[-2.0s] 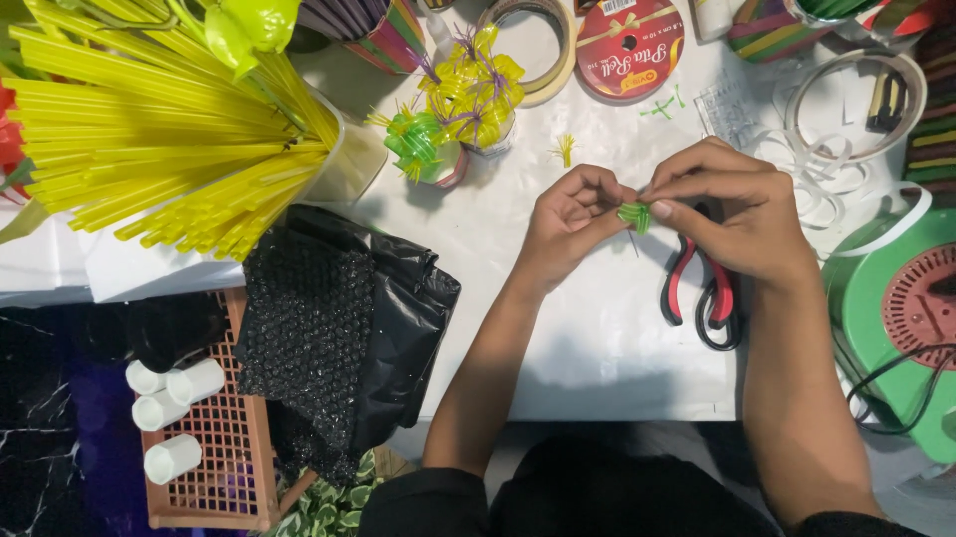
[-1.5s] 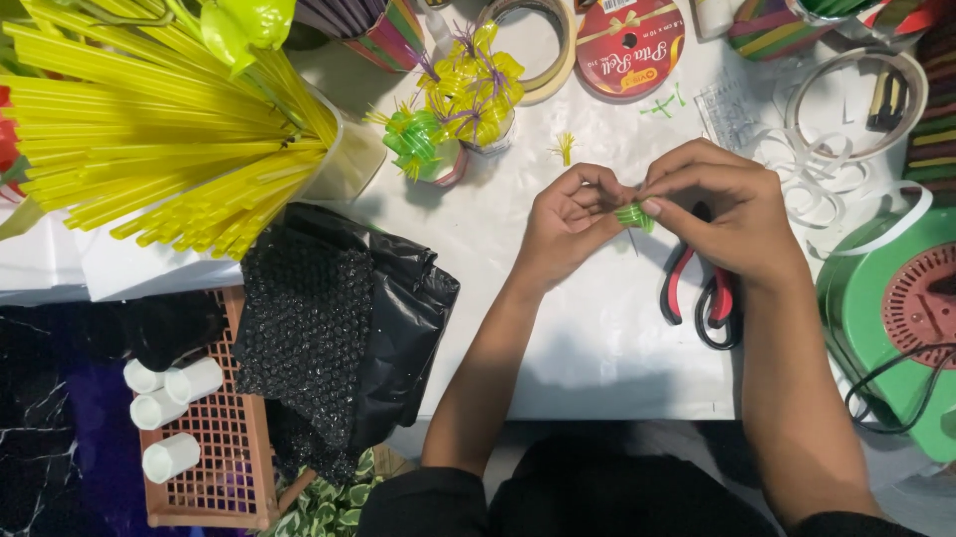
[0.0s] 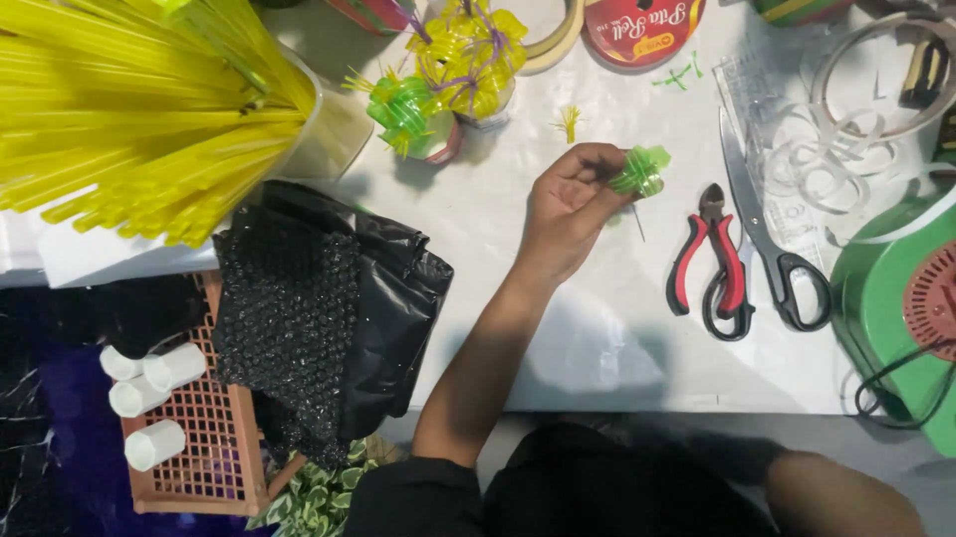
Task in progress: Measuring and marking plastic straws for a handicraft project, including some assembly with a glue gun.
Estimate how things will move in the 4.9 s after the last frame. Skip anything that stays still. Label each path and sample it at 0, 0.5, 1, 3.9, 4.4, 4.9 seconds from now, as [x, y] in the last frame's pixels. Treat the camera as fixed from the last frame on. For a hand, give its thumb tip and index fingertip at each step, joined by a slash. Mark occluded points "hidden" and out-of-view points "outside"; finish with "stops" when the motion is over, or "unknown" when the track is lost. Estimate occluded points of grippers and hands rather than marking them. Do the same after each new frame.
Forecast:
green plastic straw flower: [642, 170] [640, 169] [635, 163] [645, 168] [643, 171] [664, 197]
thin metal wire: [638, 222] [643, 223] [642, 221] [650, 218] [650, 222] [653, 235]
left hand: [628, 187]/[623, 160] [629, 180]/[626, 154] [627, 178]/[625, 151] [624, 169]/[623, 147] [622, 171]/[621, 149] [640, 194]/[641, 171]

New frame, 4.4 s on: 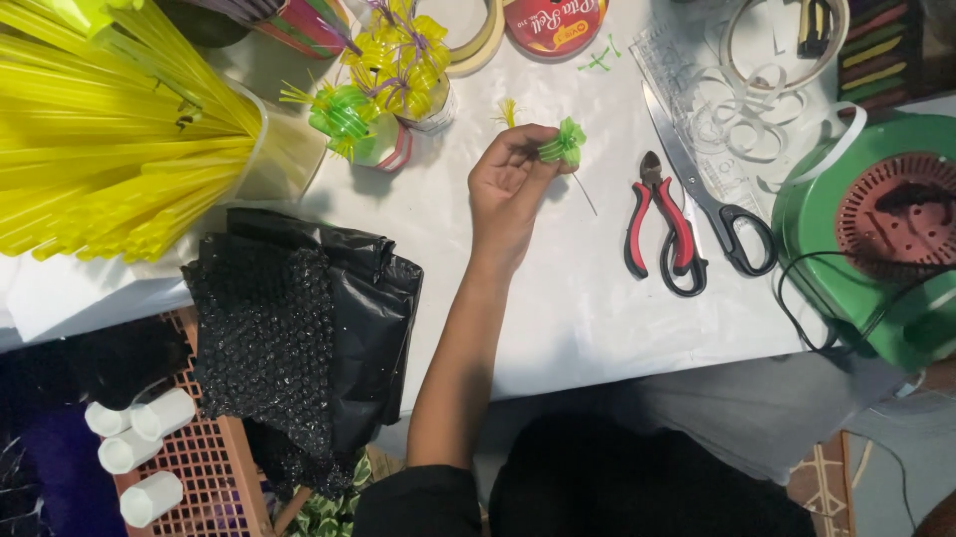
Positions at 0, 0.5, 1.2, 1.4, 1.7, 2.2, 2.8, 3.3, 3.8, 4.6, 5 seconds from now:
green plastic straw flower: [563, 145] [585, 164] [591, 161] [590, 161] [590, 159] [591, 157] [568, 147] stops
thin metal wire: [584, 194] [587, 204] [591, 200] [592, 200] [592, 201] [590, 199] [577, 186] [577, 186] [575, 183] [603, 210] [628, 234]
black glue gun with red trigger: hidden hidden [883, 256] [888, 255] [873, 257] [869, 247] [869, 218] [703, 253] [527, 273] [630, 249] [668, 232]
left hand: [555, 153]/[550, 133] [573, 170]/[571, 150] [578, 173]/[580, 151] [578, 171]/[579, 149] [577, 174]/[575, 149] [579, 169]/[577, 149] [554, 148]/[556, 132] [710, 324]/[687, 321] [569, 299]/[609, 295] [676, 288]/[634, 227] [693, 267]/[654, 239]

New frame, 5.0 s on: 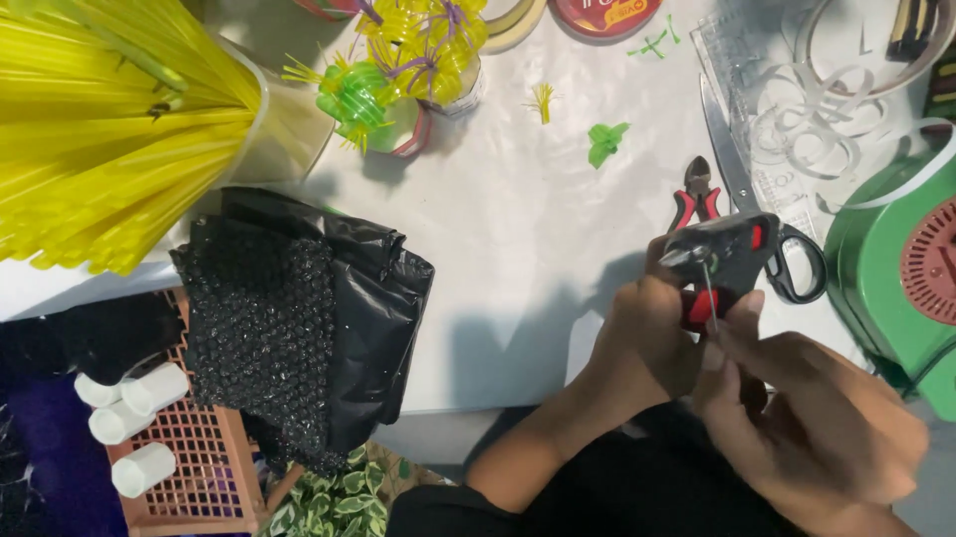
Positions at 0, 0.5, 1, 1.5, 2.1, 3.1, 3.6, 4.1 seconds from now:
thin metal wire: [710, 294] [718, 288] [714, 293] [724, 297] [727, 311] [736, 305] [742, 311] [769, 301]
black glue gun with red trigger: [720, 258] [743, 257] [740, 252] [733, 249] [730, 247] [741, 250] [730, 243] [729, 243]
left hand: [750, 306]/[699, 261] [740, 317]/[718, 300] [731, 317]/[713, 318] [767, 291]/[729, 263] [751, 283]/[701, 234] [751, 296]/[707, 242] [736, 294]/[683, 223] [733, 287]/[686, 232]
right hand: [735, 323]/[722, 320] [727, 333]/[726, 329] [726, 331]/[729, 323] [735, 336]/[742, 325] [736, 337]/[742, 326] [744, 331]/[745, 321] [751, 347]/[751, 331] [773, 340]/[775, 332]

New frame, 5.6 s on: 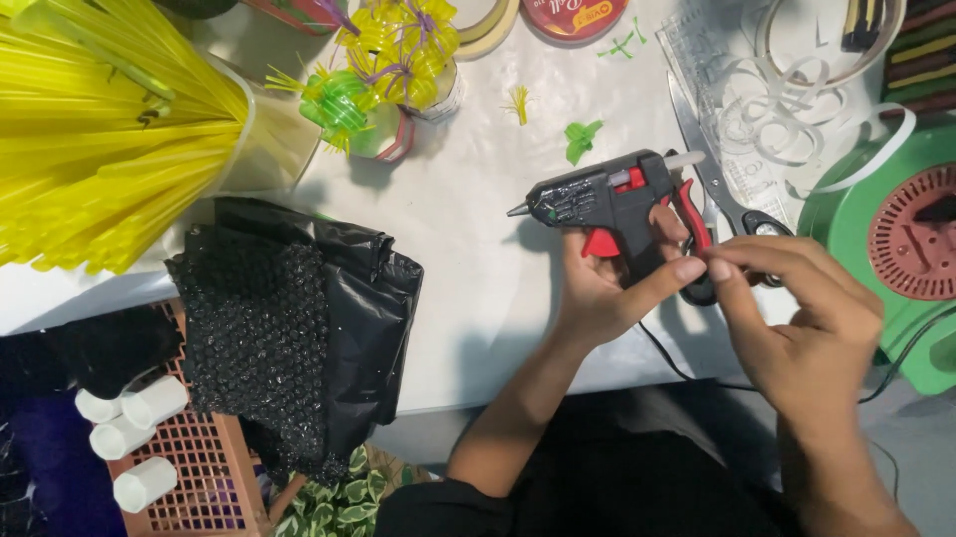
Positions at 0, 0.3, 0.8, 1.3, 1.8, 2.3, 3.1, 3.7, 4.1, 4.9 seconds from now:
thin metal wire: hidden hidden hidden hidden hidden hidden hidden [733, 252] [735, 249] [749, 278]
black glue gun with red trigger: [609, 204] [613, 208] [628, 214] [625, 213] [646, 221] [651, 218] [644, 217] [649, 216] [649, 216] [657, 223]
left hand: [694, 259]/[672, 232] [690, 251]/[678, 249] [702, 262]/[696, 262] [699, 255]/[688, 267] [716, 269]/[708, 278] [715, 268]/[710, 274] [713, 262]/[705, 274] [717, 262]/[709, 274] [715, 262]/[707, 279] [710, 270]/[696, 250]
right hand: [717, 252]/[715, 254] [690, 265]/[695, 262] [721, 243]/[732, 229] [768, 230]/[760, 230] [874, 142]/[883, 154] [862, 111]/[880, 126] outside/[673, 18] unknown

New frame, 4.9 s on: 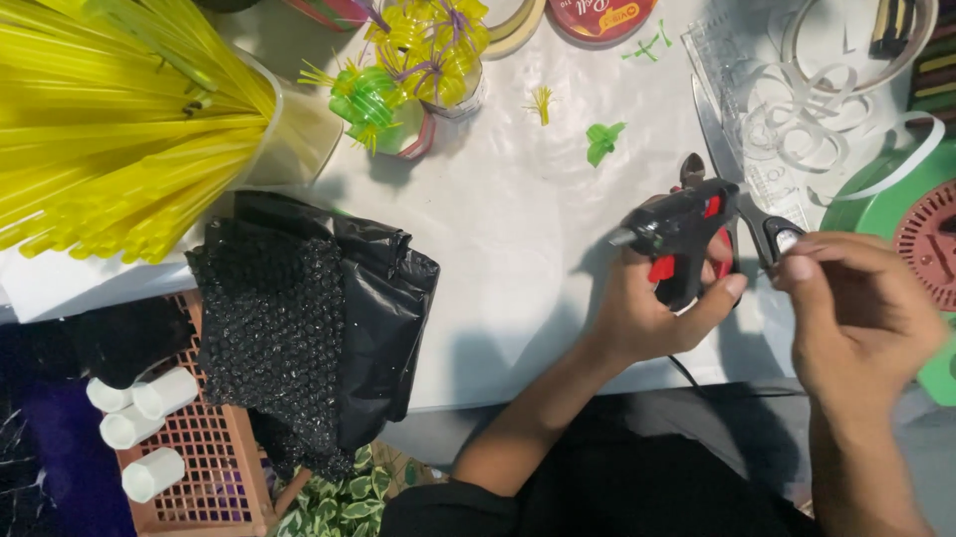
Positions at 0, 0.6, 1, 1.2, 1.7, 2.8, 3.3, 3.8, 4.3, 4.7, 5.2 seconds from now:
thin metal wire: [773, 286] [780, 304] [785, 311] [785, 310] [785, 317] [939, 360] [895, 285] hidden hidden hidden hidden
black glue gun with red trigger: [681, 228] [701, 224] [704, 227] [706, 228] [705, 227] [703, 222] [690, 218] [609, 222] [618, 228] [643, 223] [645, 222]
left hand: [735, 277]/[721, 256] [734, 272]/[689, 207] [715, 273]/[682, 205] [720, 273]/[677, 206] [720, 271]/[676, 204] [722, 260]/[672, 203] [722, 256]/[671, 197] [701, 254]/[688, 262] [704, 251]/[690, 243] [720, 259]/[710, 251] [724, 256]/[720, 265]
right hand: [796, 253]/[812, 257] [889, 351]/[892, 355] [888, 354]/[856, 357] [901, 359]/[849, 355] [847, 357]/[854, 355] outside outside [747, 278]/[778, 300] [681, 296]/[718, 276] [727, 231]/[746, 218] [736, 226]/[742, 224]

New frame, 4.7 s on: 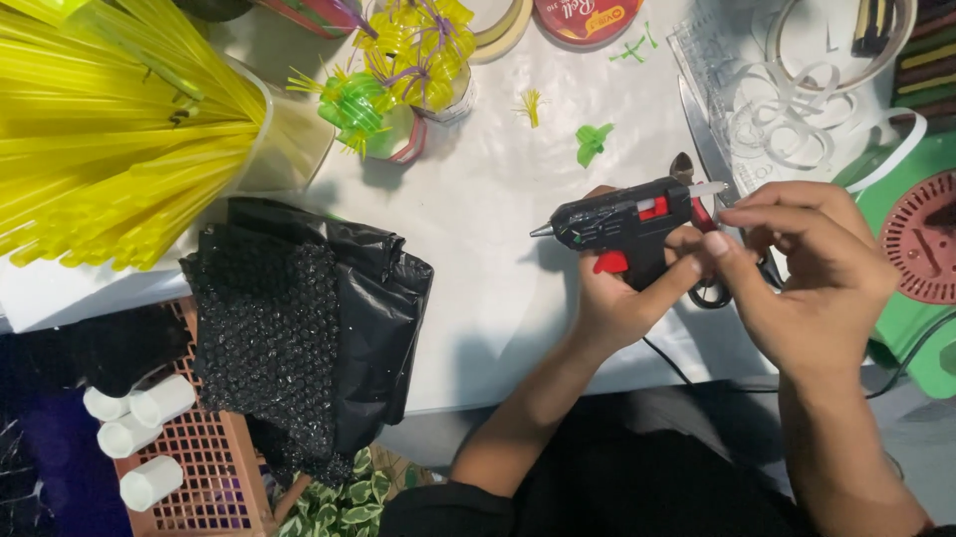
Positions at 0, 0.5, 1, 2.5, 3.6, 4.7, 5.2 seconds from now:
left hand: [703, 257]/[693, 248] [707, 253]/[703, 262] [707, 254]/[707, 265] [715, 256]/[713, 264] [718, 259]/[712, 267] [721, 259]/[720, 269] [720, 261]/[722, 270]
right hand: [709, 228]/[728, 216] [719, 224]/[725, 221] [724, 221]/[726, 224] [756, 218]/[751, 215] [832, 178]/[831, 192] [736, 209]/[749, 210] [760, 201]/[752, 219]

